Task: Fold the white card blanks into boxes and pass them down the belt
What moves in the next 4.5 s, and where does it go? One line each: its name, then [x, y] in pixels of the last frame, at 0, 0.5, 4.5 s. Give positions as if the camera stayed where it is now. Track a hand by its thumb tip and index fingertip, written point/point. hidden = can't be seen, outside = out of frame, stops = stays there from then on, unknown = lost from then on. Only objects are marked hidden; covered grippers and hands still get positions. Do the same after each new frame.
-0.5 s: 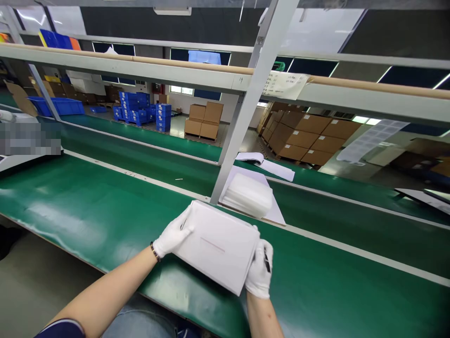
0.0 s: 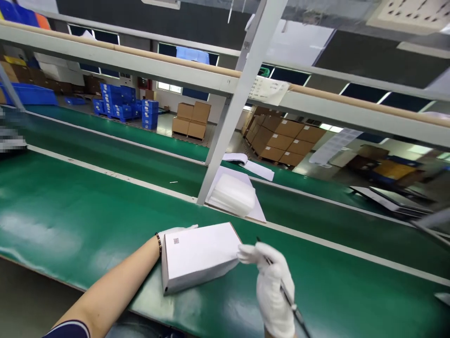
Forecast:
white cardboard box: [201, 255] [204, 260] outside
black marker pen: [288, 299] [264, 232] [212, 247]
left hand: [196, 222]/[200, 238] [195, 230]/[204, 245] [187, 214]/[189, 207]
right hand: [267, 265]/[253, 250] [240, 221]/[246, 242] [202, 233]/[202, 232]

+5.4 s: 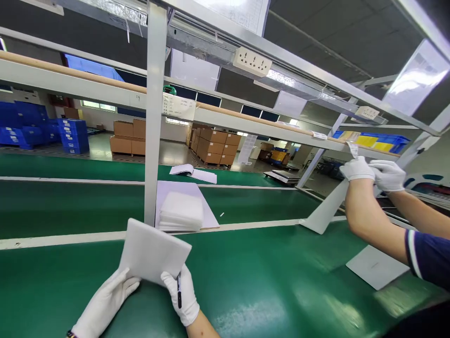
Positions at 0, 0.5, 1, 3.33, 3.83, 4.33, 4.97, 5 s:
black marker pen: [179, 291] [173, 295] [168, 290] hidden [187, 295] outside outside outside
white foam sheet: [154, 253] [153, 258] [147, 262] hidden hidden hidden hidden hidden
left hand: [128, 271]/[131, 258] [41, 295]/[43, 282] outside [57, 335]/[75, 302] outside outside/[126, 337] outside/[98, 321] outside/[101, 317]
right hand: [164, 270]/[166, 258] [158, 279]/[164, 274] [152, 285]/[159, 279] unknown

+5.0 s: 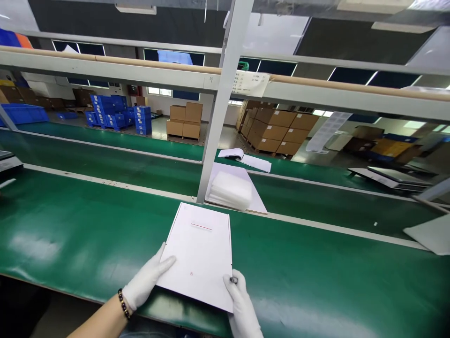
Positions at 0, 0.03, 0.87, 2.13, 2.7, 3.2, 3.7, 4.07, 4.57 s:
black marker pen: [232, 278] [232, 279] [230, 233] [248, 209] [245, 211] [219, 268] [242, 245] [259, 211] [235, 194]
white cardboard box: [199, 253] [199, 253] [201, 212] [202, 252] [202, 253] [196, 254] [263, 240] [332, 243] hidden
left hand: [173, 255]/[174, 238] [175, 254]/[176, 236] [183, 210]/[177, 202] [190, 217]/[196, 228] [191, 216]/[195, 227] [190, 216]/[195, 225] [188, 214]/[194, 223] stops

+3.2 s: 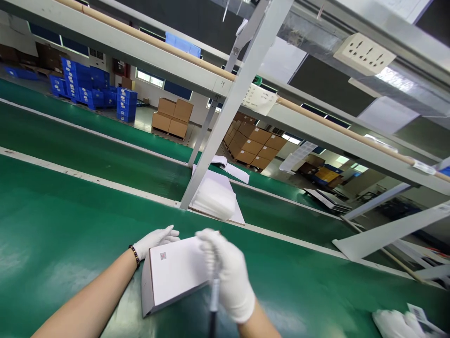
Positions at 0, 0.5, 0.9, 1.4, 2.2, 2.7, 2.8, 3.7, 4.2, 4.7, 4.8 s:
black marker pen: [214, 300] [228, 262] [245, 225] [221, 203] [194, 253] [192, 254] stops
white cardboard box: [179, 272] [251, 259] [309, 264] hidden hidden hidden hidden hidden hidden hidden hidden
white foam sheet: hidden hidden hidden [213, 192] [188, 222] stops
right hand: [202, 247]/[195, 237] [238, 251]/[230, 240] [243, 210]/[240, 207] [225, 198]/[225, 199] [190, 242]/[191, 236] [186, 243]/[188, 238] stops

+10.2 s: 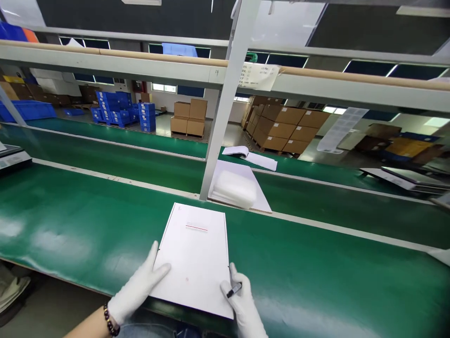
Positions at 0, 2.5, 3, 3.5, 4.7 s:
black marker pen: [234, 289] [259, 220] [271, 228] [186, 265] [239, 191]
white cardboard box: [193, 258] hidden [209, 255] [223, 244] hidden
right hand: [224, 277]/[229, 273] [237, 215]/[249, 232] [243, 215]/[247, 230] [198, 252]/[186, 226] [229, 199]/[238, 189]

